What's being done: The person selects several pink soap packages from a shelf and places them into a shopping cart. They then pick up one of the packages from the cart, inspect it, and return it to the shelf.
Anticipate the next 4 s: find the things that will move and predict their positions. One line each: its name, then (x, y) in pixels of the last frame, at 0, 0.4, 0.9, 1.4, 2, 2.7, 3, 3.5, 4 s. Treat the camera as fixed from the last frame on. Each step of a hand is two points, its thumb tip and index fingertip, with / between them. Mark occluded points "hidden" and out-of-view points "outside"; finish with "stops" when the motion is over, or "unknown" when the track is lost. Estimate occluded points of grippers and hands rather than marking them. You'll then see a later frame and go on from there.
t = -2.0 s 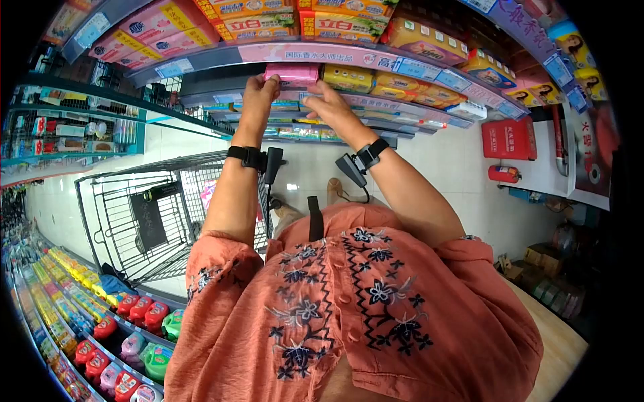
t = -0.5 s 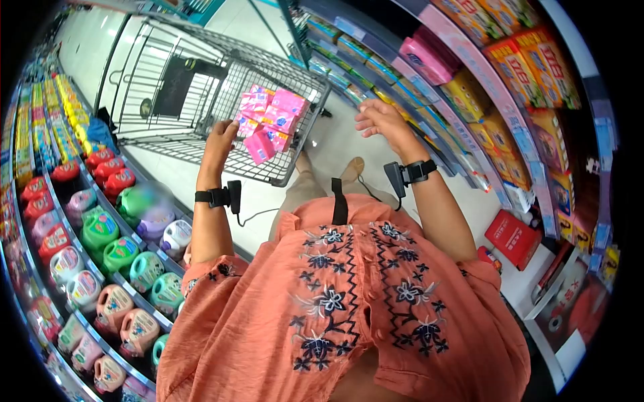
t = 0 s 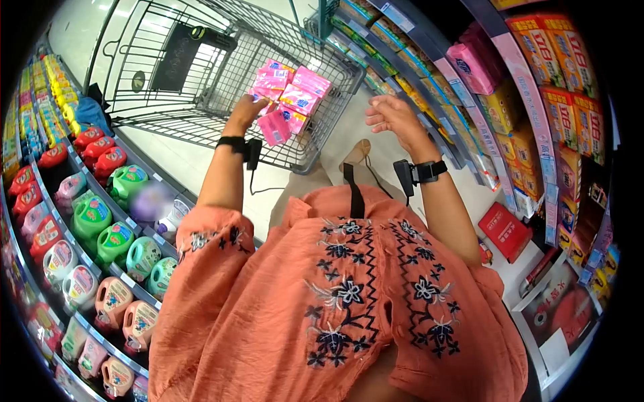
pink soap package: (274, 128) (281, 129) (273, 123) (254, 92) (263, 76) (284, 36) (293, 41) (307, 50) (305, 54)
left hand: (267, 100)/(254, 100) (283, 118)/(276, 104) (277, 112)/(268, 105) (237, 71)/(262, 56) (242, 41)/(280, 47) (236, 32)/(270, 23) (258, 40)/(278, 35) (275, 54)/(284, 42) (274, 59)/(284, 47)
right hand: (376, 102)/(370, 104) (375, 113)/(369, 114) (356, 104)/(352, 106) (291, 68)/(288, 71) (297, 64)/(294, 58) (323, 49)/(322, 33) (340, 44)/(335, 26) (349, 53)/(347, 30) (348, 57)/(347, 36)

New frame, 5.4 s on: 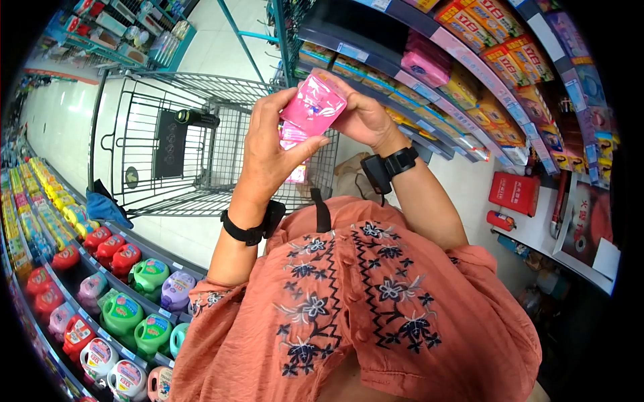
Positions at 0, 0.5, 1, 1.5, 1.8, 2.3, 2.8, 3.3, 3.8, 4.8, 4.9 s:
pink soap package: (314, 106) (310, 97) (308, 92) (311, 93) (313, 96) (314, 100) (317, 95) (319, 93) (314, 108) (338, 101) (336, 102)
left hand: (324, 142)/(295, 92) (304, 133)/(278, 88) (275, 107)/(272, 84) (282, 102)/(272, 78) (298, 123)/(266, 71) (290, 120)/(268, 76) (281, 102)/(274, 78) (314, 106)/(306, 75) (291, 95)/(312, 90) (331, 120)/(312, 80) (327, 117)/(311, 81)
right hand: (346, 106)/(315, 71) (348, 102)/(326, 64) (337, 102)/(332, 60) (340, 82)/(333, 65) (347, 98)/(333, 61) (340, 96)/(332, 67) (355, 85)/(319, 91) (357, 88)/(316, 96) (352, 103)/(331, 112) (365, 93)/(337, 83) (362, 93)/(336, 82)

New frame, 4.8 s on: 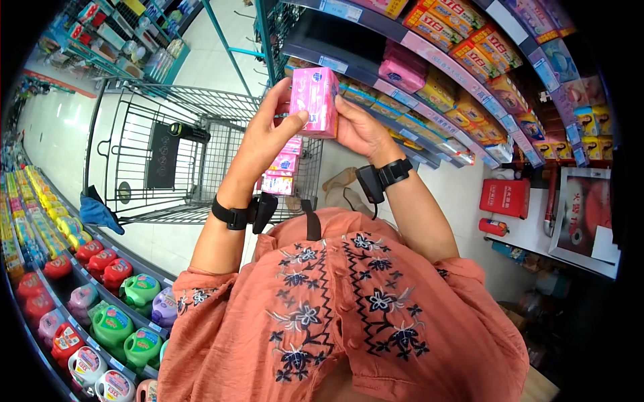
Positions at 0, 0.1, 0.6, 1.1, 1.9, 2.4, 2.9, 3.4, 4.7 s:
pink soap package: (314, 102) (312, 102) (302, 117) (294, 105) (304, 103) (321, 93) (340, 80) (343, 80) (345, 69)
left hand: (306, 115)/(290, 84) (302, 113)/(289, 84) (282, 105)/(278, 96) (284, 120)/(271, 88) (287, 113)/(282, 88) (302, 75)/(308, 78) (337, 84)/(325, 57) (347, 91)/(333, 67) (333, 55)/(329, 55)
right hand: (338, 93)/(314, 87) (336, 93)/(313, 87) (307, 105)/(300, 91) (306, 125)/(311, 87) (312, 121)/(326, 82) (337, 99)/(342, 80) (364, 89)/(354, 73) (366, 85)/(352, 64) (357, 76)/(365, 67)

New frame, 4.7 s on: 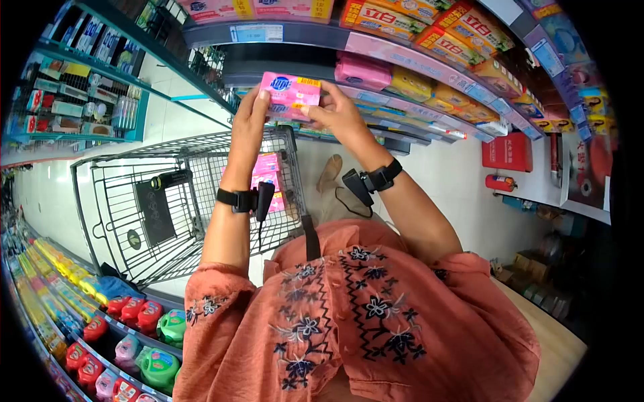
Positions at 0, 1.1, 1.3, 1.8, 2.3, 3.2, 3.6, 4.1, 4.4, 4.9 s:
pink soap package: (291, 96) (306, 65) (307, 66) (317, 63) stops
pink soap package: (266, 179) (266, 179) (266, 179) (266, 179) (266, 179) (266, 179) (266, 179) (273, 186) (274, 191) (244, 190)
left hand: (267, 95)/(267, 89) (284, 55)/(283, 61) (286, 55)/(280, 58) (295, 58)/(288, 62) (234, 103)/(226, 98) (263, 192)/(249, 176) (258, 190)/(250, 181) (264, 194)/(255, 185) (272, 204)/(257, 191) (223, 204)/(230, 198)
right hand: (304, 108)/(314, 85) (313, 80)/(325, 57) (314, 84)/(325, 59) (319, 108)/(325, 84) (317, 132)/(315, 123) (300, 171)/(297, 171) (303, 172)/(301, 173) (303, 178)/(302, 179) (303, 177)/(300, 177) (265, 167)/(259, 154)

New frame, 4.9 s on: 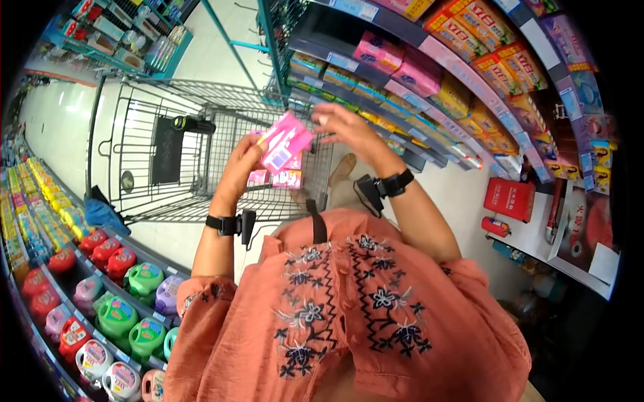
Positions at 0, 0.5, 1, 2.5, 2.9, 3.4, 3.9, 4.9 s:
pink soap package: (283, 142) (285, 132) (305, 134) (295, 132) (295, 140) (296, 141) (294, 143) (295, 135)
left hand: (265, 143)/(269, 143) (250, 124)/(272, 122) (253, 124)/(276, 117) (276, 131)/(286, 125) (273, 132)/(285, 141) (272, 132)/(284, 143) (270, 130)/(284, 142) (271, 130)/(284, 135)
right hand: (323, 118)/(315, 109) (326, 114)/(299, 96) (334, 108)/(315, 109) (329, 118)/(316, 122) (328, 123)/(317, 133) (328, 124)/(316, 135) (325, 124)/(314, 131) (333, 121)/(318, 125)

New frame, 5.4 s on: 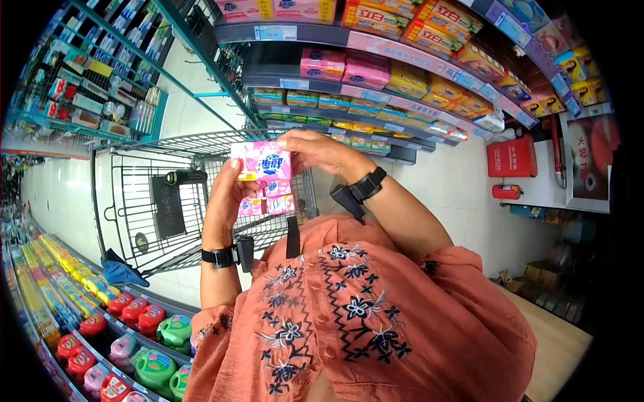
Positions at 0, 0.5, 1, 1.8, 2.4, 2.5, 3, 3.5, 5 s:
pink soap package: (261, 162) (252, 144) (242, 151) (233, 162) (233, 164) (233, 164) (228, 167) (227, 163) (258, 141)
left hand: (235, 160)/(251, 161) (219, 160)/(238, 152) (224, 157)/(242, 152) (208, 164)/(240, 149) (208, 166)/(241, 151) (208, 166)/(241, 151) (203, 168)/(232, 153) (202, 163)/(225, 153) (219, 153)/(234, 148)
right hand: (282, 140)/(275, 147) (277, 128)/(269, 134) (260, 140)/(262, 144) (256, 150)/(251, 156) (253, 152)/(249, 160) (253, 152)/(248, 160) (250, 153)/(249, 163) (251, 144)/(248, 155) (286, 113)/(270, 133)

